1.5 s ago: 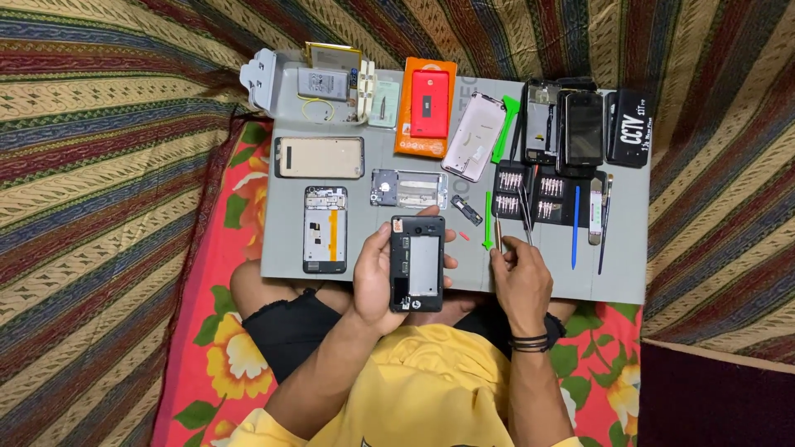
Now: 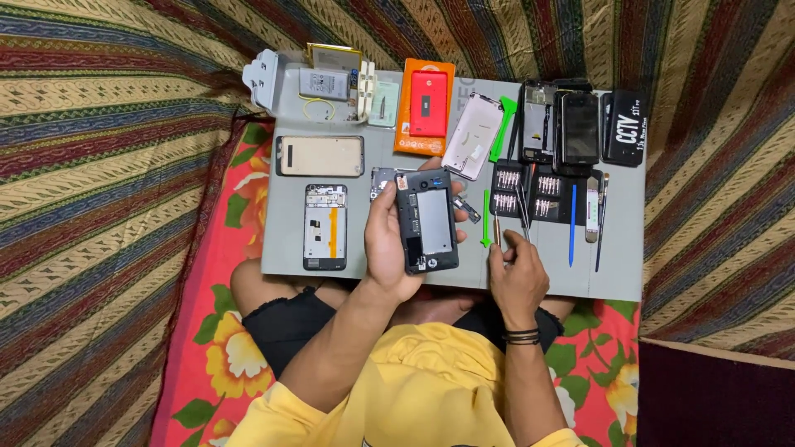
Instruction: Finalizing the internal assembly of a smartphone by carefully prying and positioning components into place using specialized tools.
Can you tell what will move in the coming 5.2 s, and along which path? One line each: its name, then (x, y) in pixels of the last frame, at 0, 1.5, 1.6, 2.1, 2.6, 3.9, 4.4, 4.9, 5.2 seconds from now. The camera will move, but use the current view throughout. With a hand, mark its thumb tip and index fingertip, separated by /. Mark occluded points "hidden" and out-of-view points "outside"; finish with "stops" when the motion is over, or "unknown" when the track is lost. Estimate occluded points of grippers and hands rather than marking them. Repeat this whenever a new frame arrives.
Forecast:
black smartphone without back cover: (426, 221) (432, 224) (432, 226) (434, 233) (438, 225) (412, 231) (414, 234) stops
left hand: (389, 183)/(435, 159) (436, 218)/(413, 168) (437, 228)/(412, 170) (448, 249)/(419, 181) (457, 266)/(419, 188) (415, 232)/(375, 171) (436, 244)/(366, 174) (444, 249)/(365, 176) (449, 253)/(373, 179)
right hand: (496, 247)/(507, 235) (437, 271)/(450, 237) (439, 275)/(447, 241) (453, 275)/(456, 242) (458, 247)/(454, 225) (451, 258)/(459, 246) (440, 254)/(450, 237) (435, 259)/(442, 245) (435, 257)/(440, 243)

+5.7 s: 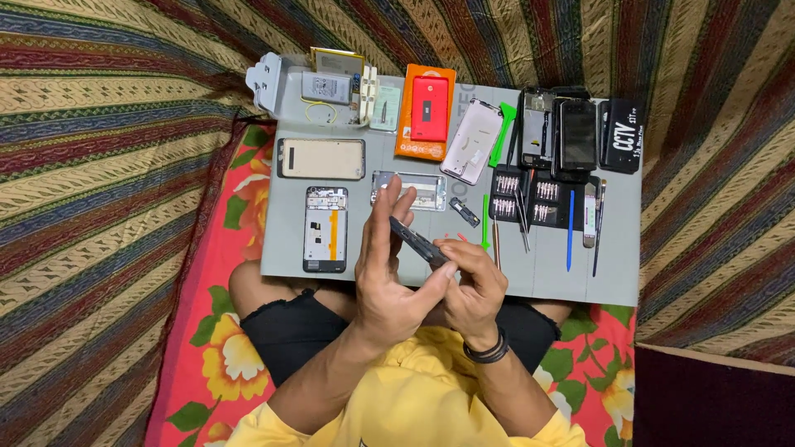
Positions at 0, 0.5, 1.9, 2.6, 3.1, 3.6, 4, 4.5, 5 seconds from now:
black smartphone without back cover: (421, 246) (427, 242) (435, 251) (436, 250) (437, 251) (436, 252) (429, 249) (427, 246) (424, 240)
left hand: (458, 263)/(382, 190) (463, 272)/(403, 197) (452, 270)/(418, 209) (456, 272)/(418, 207) (441, 267)/(423, 209) (439, 267)/(424, 213) (436, 265)/(416, 212) (439, 268)/(415, 209) (441, 260)/(413, 199)
right hand: (440, 260)/(442, 249) (430, 259)/(443, 245) (446, 270)/(444, 248) (466, 270)/(459, 260) (471, 268)/(457, 261) (471, 268)/(453, 265) (460, 263)/(449, 260) (459, 260)/(448, 259) (523, 223)/(518, 216)

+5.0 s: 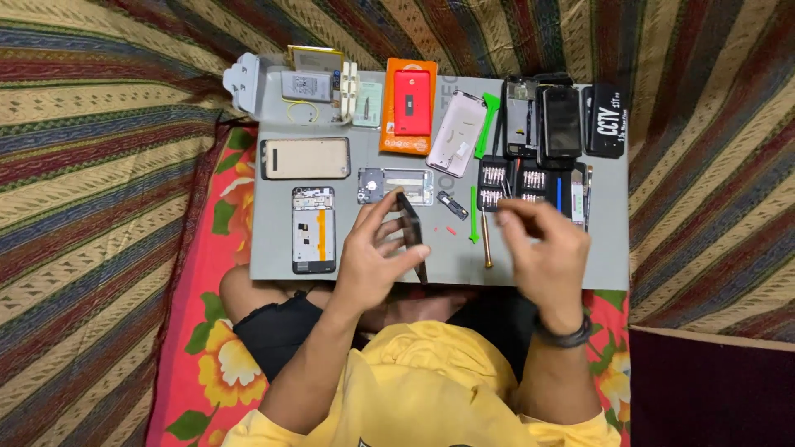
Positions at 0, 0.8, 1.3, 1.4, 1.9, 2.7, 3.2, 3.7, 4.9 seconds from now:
black smartphone without back cover: (411, 235) (423, 243) (418, 243) (417, 244) (417, 239) (417, 248) (420, 251) (420, 250) (417, 245)
thin green plastic pry tool: (473, 215) (473, 196) (480, 186) (484, 180) (525, 184) (503, 239) (499, 235) (499, 236) (493, 258)
left hand: (428, 253)/(398, 193) (430, 245)/(410, 201) (440, 266)/(411, 197) (440, 267)/(409, 196) (438, 268)/(404, 193) (424, 253)/(403, 213) (424, 258)/(408, 215) (424, 259)/(409, 214) (428, 252)/(407, 210)
right hand: (508, 213)/(503, 206) (471, 205)/(486, 211) (482, 191)/(492, 197) (490, 182)/(495, 187) (519, 184)/(519, 157) (478, 250)/(477, 246) (476, 249)/(476, 245) (478, 248)/(477, 245) (461, 255)/(471, 247)

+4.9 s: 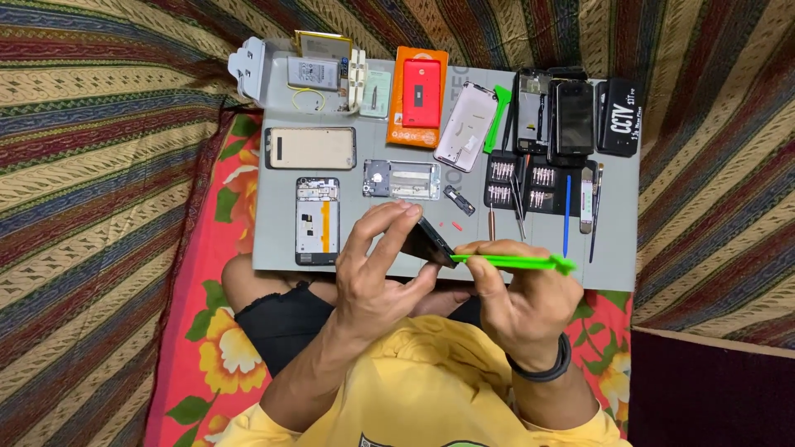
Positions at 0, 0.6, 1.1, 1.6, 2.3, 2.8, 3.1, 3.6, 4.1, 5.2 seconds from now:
thin green plastic pry tool: (513, 262) (526, 240) (508, 246) (503, 254) (511, 237) (507, 251) (500, 255) (510, 248) (508, 248) (501, 248)
left hand: (439, 251)/(420, 208) (455, 262)/(416, 189) (455, 266)/(416, 190) (451, 260)/(412, 186) (451, 268)/(414, 188) (449, 264)/(410, 187) (444, 258)/(401, 183) (450, 266)/(410, 186) (452, 266)/(411, 187) (446, 261)/(404, 185)
right hand: (475, 256)/(486, 248) (488, 237)/(494, 240) (474, 232)/(486, 235) (475, 243)/(483, 247) (479, 228)/(484, 229) (474, 240)/(479, 239) (467, 244)/(471, 244) (481, 236)/(484, 235) (477, 236)/(483, 237) (470, 236)/(476, 237)

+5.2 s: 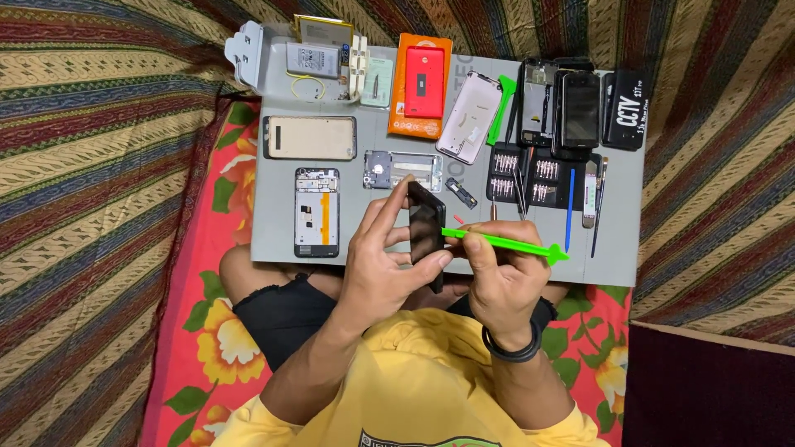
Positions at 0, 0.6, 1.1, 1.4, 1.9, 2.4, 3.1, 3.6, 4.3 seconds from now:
black smartphone without back cover: (426, 232) (427, 232) (428, 232) (432, 228) (423, 219) (418, 213) (414, 211) (409, 211) (434, 231)
thin green plastic pry tool: (504, 243) (507, 240) (508, 244) (519, 245) (523, 273) (507, 281) (504, 273) (496, 286) (519, 249)
left hand: (448, 256)/(406, 178) (450, 255)/(405, 177) (449, 256)/(405, 177) (454, 258)/(410, 172) (425, 219)/(407, 166) (420, 215)/(393, 165) (426, 220)/(381, 160) (426, 224)/(373, 157) (454, 256)/(413, 172)
right hand: (473, 232)/(479, 232) (478, 230)/(481, 229) (472, 231)/(478, 230) (483, 235)/(489, 233) (492, 266)/(493, 262) (468, 270)/(474, 265) (465, 264)/(473, 260) (453, 266)/(461, 263) (486, 240)/(491, 237)

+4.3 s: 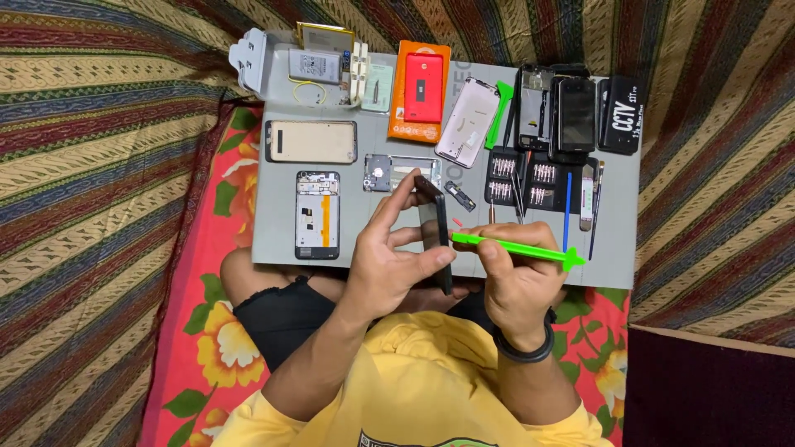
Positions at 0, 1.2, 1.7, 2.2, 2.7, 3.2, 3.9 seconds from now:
thin green plastic pry tool: (518, 248) (521, 243) (522, 239) (520, 248) (519, 251) (536, 257) (545, 262)
left hand: (454, 256)/(414, 173) (458, 270)/(427, 185) (461, 263)/(423, 181) (459, 264)/(418, 180) (459, 262)/(414, 179) (467, 266)/(421, 174) (469, 275)/(427, 185)
right hand: (485, 239)/(491, 237) (492, 236)/(497, 232) (485, 234)/(490, 233) (488, 239)/(494, 239) (479, 240)/(489, 238) (495, 248)/(503, 245) (506, 252)/(513, 248)

